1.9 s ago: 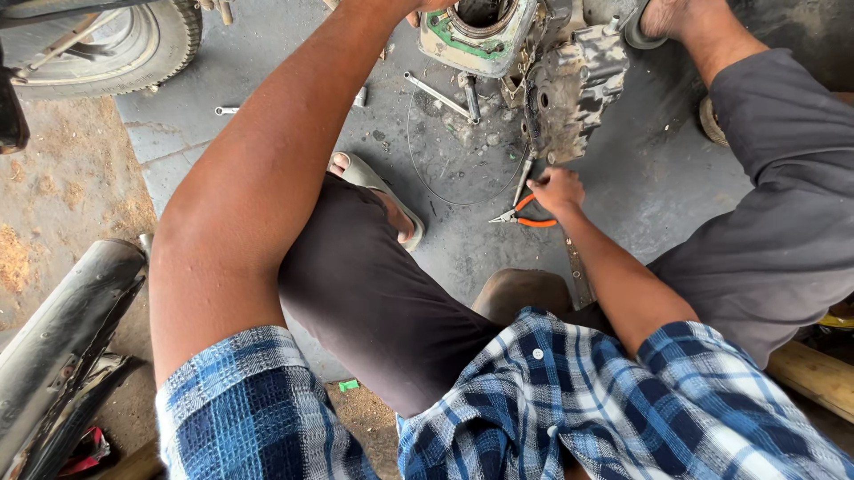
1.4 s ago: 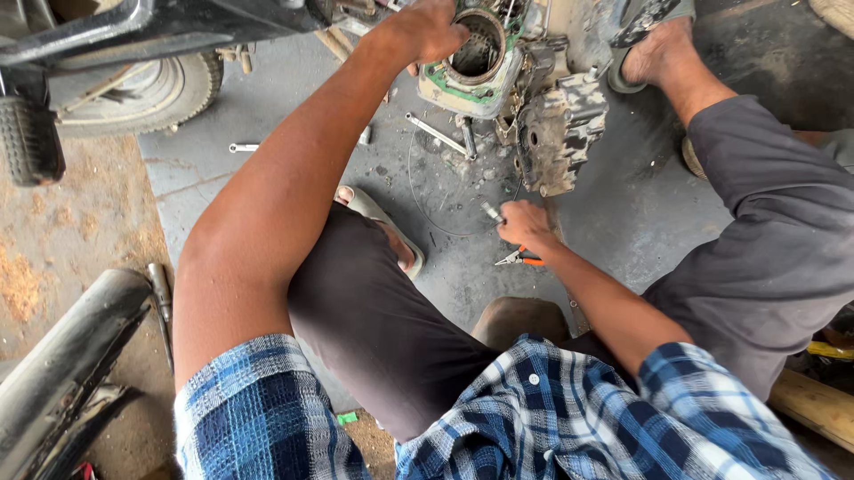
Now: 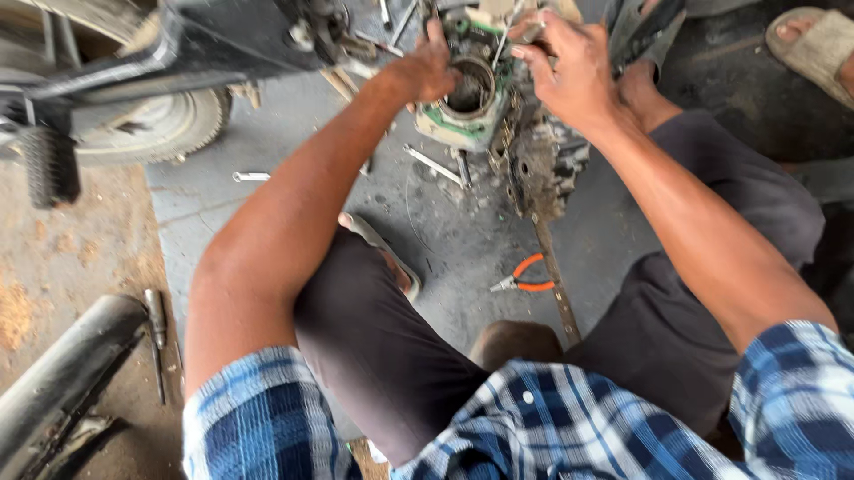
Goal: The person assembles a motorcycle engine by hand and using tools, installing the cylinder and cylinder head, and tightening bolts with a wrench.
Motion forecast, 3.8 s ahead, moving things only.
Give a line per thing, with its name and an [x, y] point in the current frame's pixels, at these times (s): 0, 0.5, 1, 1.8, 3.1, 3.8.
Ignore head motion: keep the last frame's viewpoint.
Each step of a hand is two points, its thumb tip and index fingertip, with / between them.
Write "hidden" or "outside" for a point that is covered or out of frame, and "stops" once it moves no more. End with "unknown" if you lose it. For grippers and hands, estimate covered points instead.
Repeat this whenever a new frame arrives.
metal socket-head driver tool: [530, 28] [559, 13] [548, 22] [542, 15] [540, 18] [537, 25]
right hand: [513, 41]/[513, 28] [558, 32]/[555, 26] [514, 33]/[528, 36] [522, 37]/[530, 23] [513, 38]/[523, 30] [498, 37]/[549, 45]

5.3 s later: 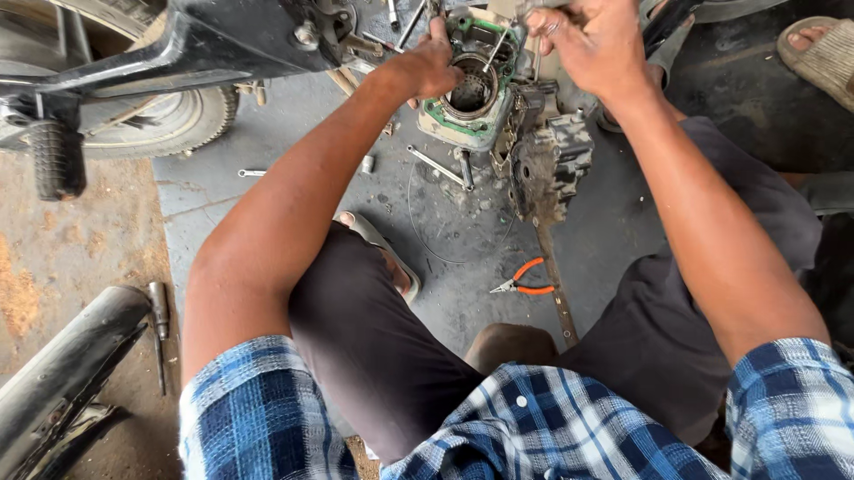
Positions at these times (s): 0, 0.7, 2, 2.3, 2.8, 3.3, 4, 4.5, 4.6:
metal socket-head driver tool: [554, 11] [554, 18] [536, 35] [544, 27] [555, 12] [537, 29] [518, 34] [538, 19] outside
left hand: [464, 75]/[435, 41] [459, 79]/[429, 42] [460, 72]/[433, 23] [454, 70]/[429, 17] [462, 75]/[435, 22] [451, 71]/[430, 29] [450, 72]/[420, 20] [458, 74]/[428, 16] [451, 73]/[431, 40]
right hand: [536, 20]/[535, 21] [530, 41]/[520, 31] [520, 47]/[524, 37] [528, 41]/[529, 42] [546, 31]/[547, 30] [507, 41]/[517, 30] [498, 47]/[500, 40] [504, 35]/[531, 29] [519, 28]/[542, 26]

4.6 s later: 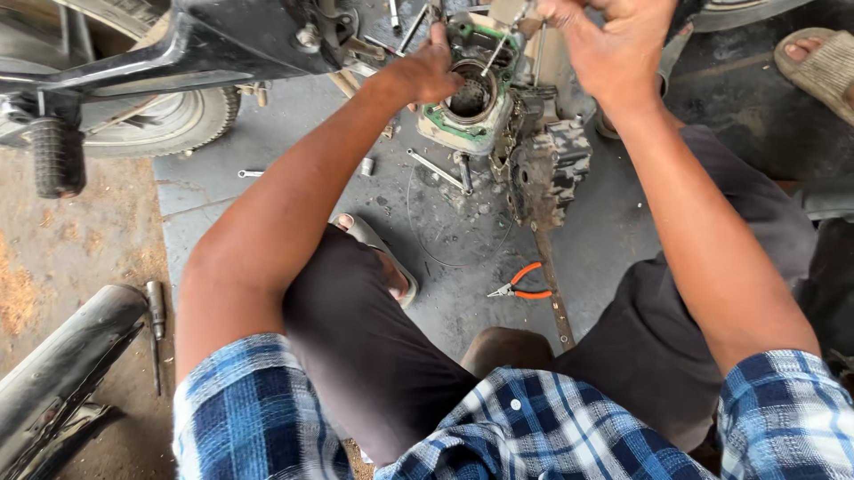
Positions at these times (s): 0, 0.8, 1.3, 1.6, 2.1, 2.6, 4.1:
metal socket-head driver tool: [558, 5] [555, 8] [531, 52] [563, 26] [551, 34] [569, 5] [569, 14]
left hand: [457, 82]/[438, 50] [459, 85]/[434, 43] [460, 82]/[434, 40] [463, 85]/[438, 49] [464, 85]/[436, 36] [457, 86]/[431, 43] [465, 87]/[435, 31]
right hand: [524, 40]/[546, 39] [538, 34]/[568, 41] [507, 66]/[529, 50] [529, 42]/[560, 61] [525, 46]/[558, 62] [543, 33]/[559, 43] [538, 50]/[567, 57]

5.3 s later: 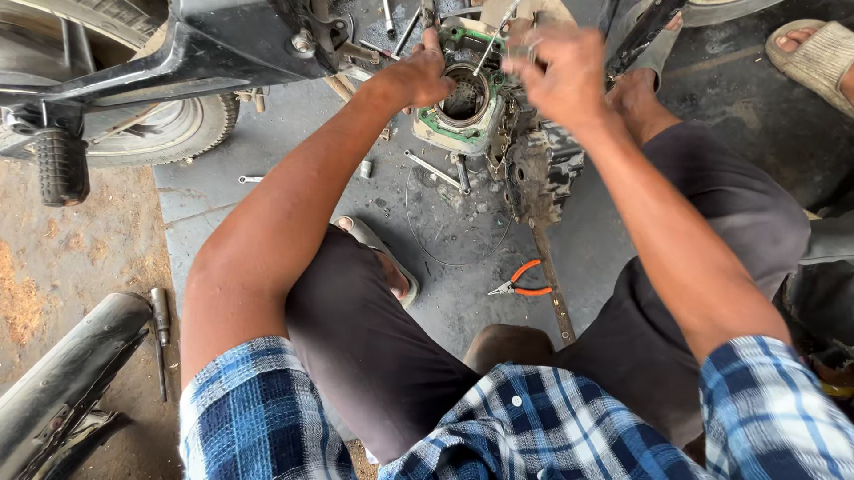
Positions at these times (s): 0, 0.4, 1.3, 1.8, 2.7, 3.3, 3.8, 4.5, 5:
metal socket-head driver tool: [528, 48] [530, 47] [542, 5] [523, 37] [503, 79] [503, 74] [511, 57] [501, 50] [501, 54]
right hand: [516, 53]/[520, 50] [505, 63]/[517, 52] [535, 23]/[579, 45] [506, 55]/[504, 44] [525, 80]/[504, 69] [527, 62]/[510, 63] [517, 74]/[520, 52] [508, 64]/[515, 45] [508, 67]/[506, 50]

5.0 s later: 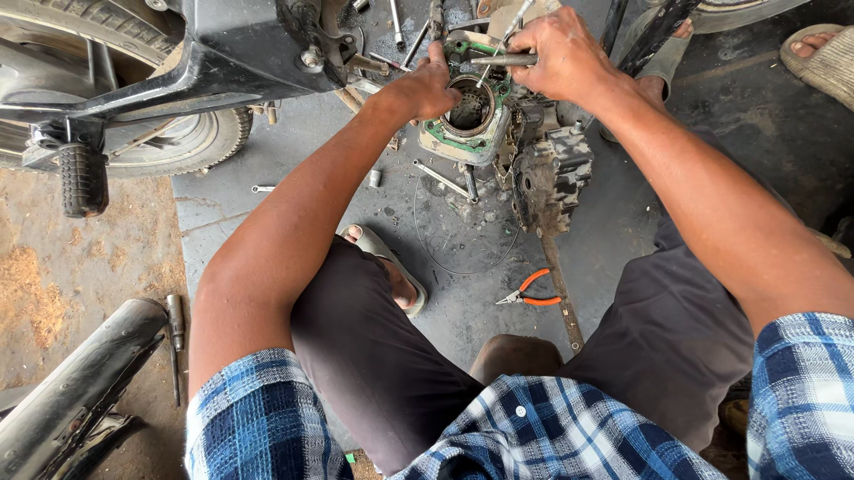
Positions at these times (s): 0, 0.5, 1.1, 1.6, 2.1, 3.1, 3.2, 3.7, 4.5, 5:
metal socket-head driver tool: [507, 60] [500, 67] [493, 74] [492, 80] [535, 28] [496, 63] [495, 65] [493, 60] [516, 26] [513, 103]
left hand: [458, 96]/[431, 42] [451, 100]/[417, 46] [458, 97]/[428, 39] [452, 98]/[427, 54] [453, 99]/[422, 45] [453, 98]/[430, 58] [452, 99]/[429, 57] [451, 100]/[430, 66] [455, 99]/[431, 57] [455, 97]/[430, 50]
right hand: [514, 72]/[512, 56] [508, 78]/[507, 57] [508, 83]/[515, 58] [503, 87]/[509, 64] [533, 43]/[532, 26] [510, 79]/[519, 57] [508, 81]/[521, 55] [508, 75]/[517, 54] [519, 48]/[531, 40] [511, 116]/[499, 93]

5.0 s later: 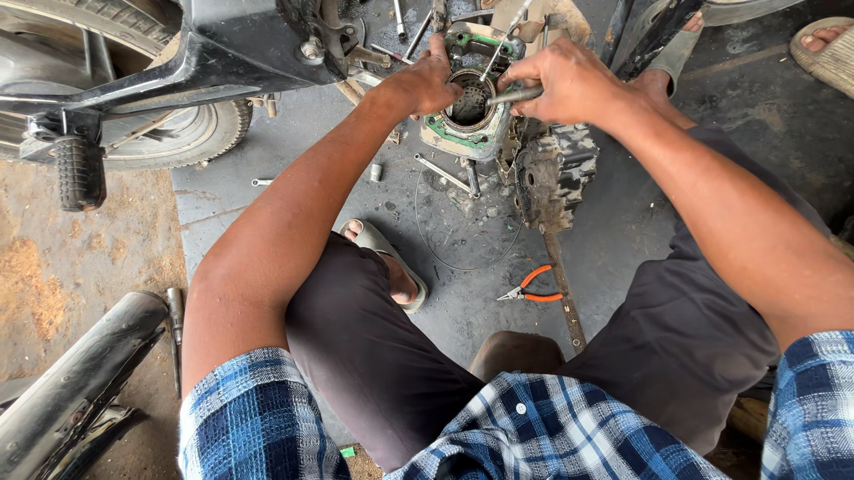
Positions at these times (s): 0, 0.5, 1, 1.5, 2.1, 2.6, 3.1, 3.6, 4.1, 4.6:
metal socket-head driver tool: [516, 96] [503, 108] [498, 107] [502, 96] [502, 92] [529, 100] [489, 146] [453, 186] [452, 180] [438, 181]
right hand: [514, 109]/[503, 86] [512, 120]/[502, 88] [510, 115]/[498, 87] [509, 112]/[497, 86] [506, 112]/[494, 78] [532, 121]/[523, 88] [492, 160]/[489, 145] [444, 184]/[445, 132] [445, 164]/[436, 132] [434, 168]/[443, 131]

